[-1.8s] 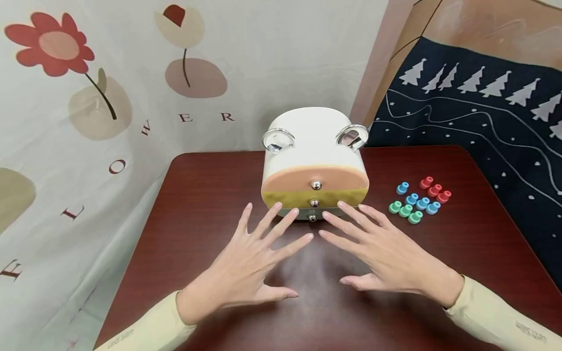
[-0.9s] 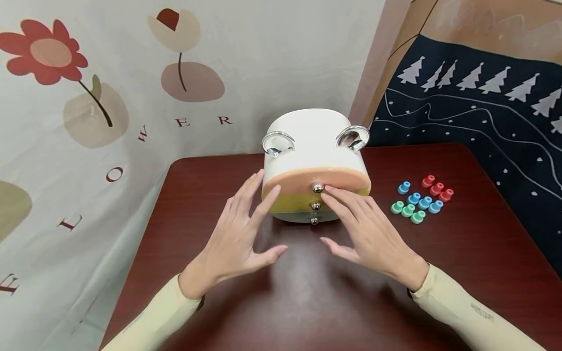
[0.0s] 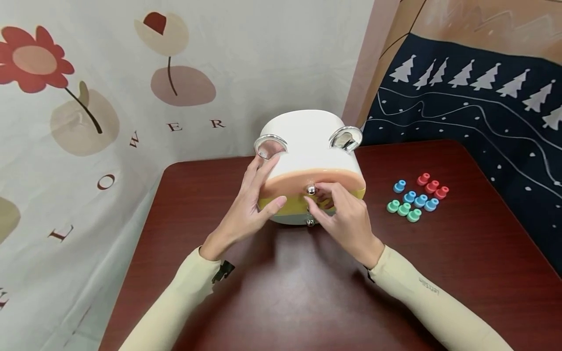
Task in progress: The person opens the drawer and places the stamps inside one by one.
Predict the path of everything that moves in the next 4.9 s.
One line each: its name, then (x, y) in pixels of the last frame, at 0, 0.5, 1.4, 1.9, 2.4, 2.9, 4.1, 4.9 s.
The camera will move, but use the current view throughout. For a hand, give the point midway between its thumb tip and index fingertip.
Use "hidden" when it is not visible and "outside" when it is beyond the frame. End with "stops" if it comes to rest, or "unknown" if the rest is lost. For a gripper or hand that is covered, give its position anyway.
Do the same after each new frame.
peach drawer with silver knob: (312, 183) (312, 186) (316, 207) stops
right hand: (303, 194) (305, 198) (311, 236) (320, 244) (358, 246) (375, 225) (389, 207) (395, 207)

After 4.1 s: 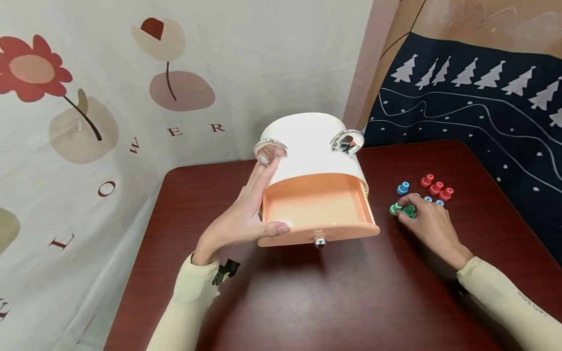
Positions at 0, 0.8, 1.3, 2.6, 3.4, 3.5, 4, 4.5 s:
green stamp: (395, 209) (398, 207) (387, 195) (298, 204) (287, 204) stops
right hand: (392, 209) (398, 210) (390, 196) (294, 206) (288, 206) (293, 202) (341, 174) (386, 192)

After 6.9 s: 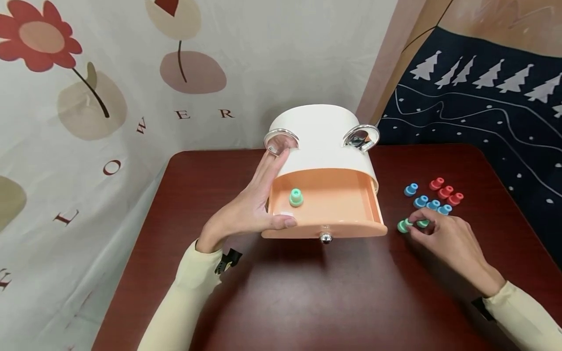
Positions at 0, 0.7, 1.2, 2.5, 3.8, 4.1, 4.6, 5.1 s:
green stamp: (405, 225) (405, 207) (393, 196) (324, 195) (318, 195) stops
right hand: (404, 227) (405, 209) (391, 195) (320, 200) (371, 189) (382, 190) (396, 206) (407, 219)

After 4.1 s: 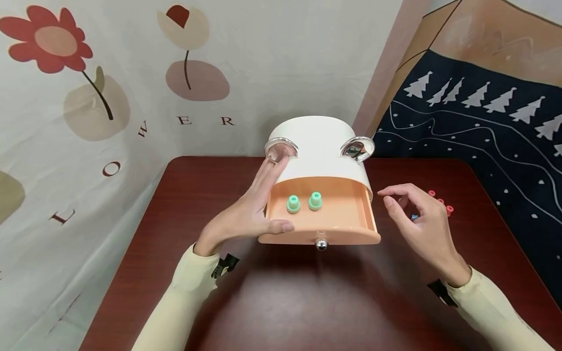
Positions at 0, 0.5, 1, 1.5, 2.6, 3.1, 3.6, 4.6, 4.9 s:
green stamp: (419, 229) (419, 229) (419, 229) (417, 232) (412, 236) (409, 232) (401, 219) (376, 199) (363, 197)
right hand: (376, 198) (389, 214) (400, 227) (410, 230) (410, 236) (407, 233) (402, 219) (374, 197) (359, 196)

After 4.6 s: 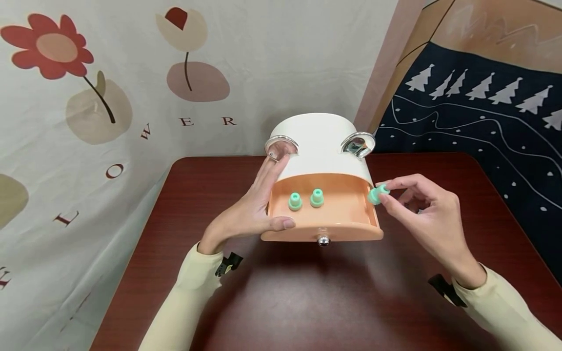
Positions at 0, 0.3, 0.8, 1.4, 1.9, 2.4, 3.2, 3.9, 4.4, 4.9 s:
peach drawer with silver knob: (322, 211) (322, 211) (322, 211) (322, 211) (322, 211) (322, 211) (321, 204) (321, 192) (320, 189) (320, 187)
green stamp: (377, 195) (364, 193) (348, 194) (344, 193) (340, 191) (340, 191) (340, 191) hidden hidden hidden
left hand: (283, 185) (283, 185) (283, 186) (283, 185) (283, 185) (283, 184) (284, 181) (284, 172) (280, 170) (280, 169)
right hand: (376, 193) (361, 192) (344, 194) (344, 194) (365, 209) (331, 245) (318, 232) (315, 210) (314, 202) (316, 199)

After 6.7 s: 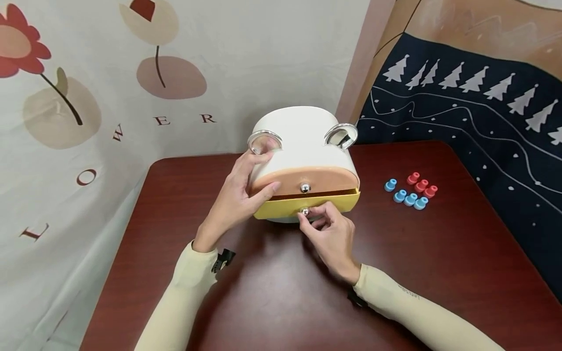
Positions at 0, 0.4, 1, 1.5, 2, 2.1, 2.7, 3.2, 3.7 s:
yellow drawer with silver knob: (306, 205) (306, 213) (308, 223) stops
left hand: (268, 171) (266, 169) (264, 167) (262, 165) (266, 161) stops
right hand: (297, 216) (298, 233) (301, 252) (303, 262) (305, 263) (306, 264) (352, 250) (377, 205) (375, 187)

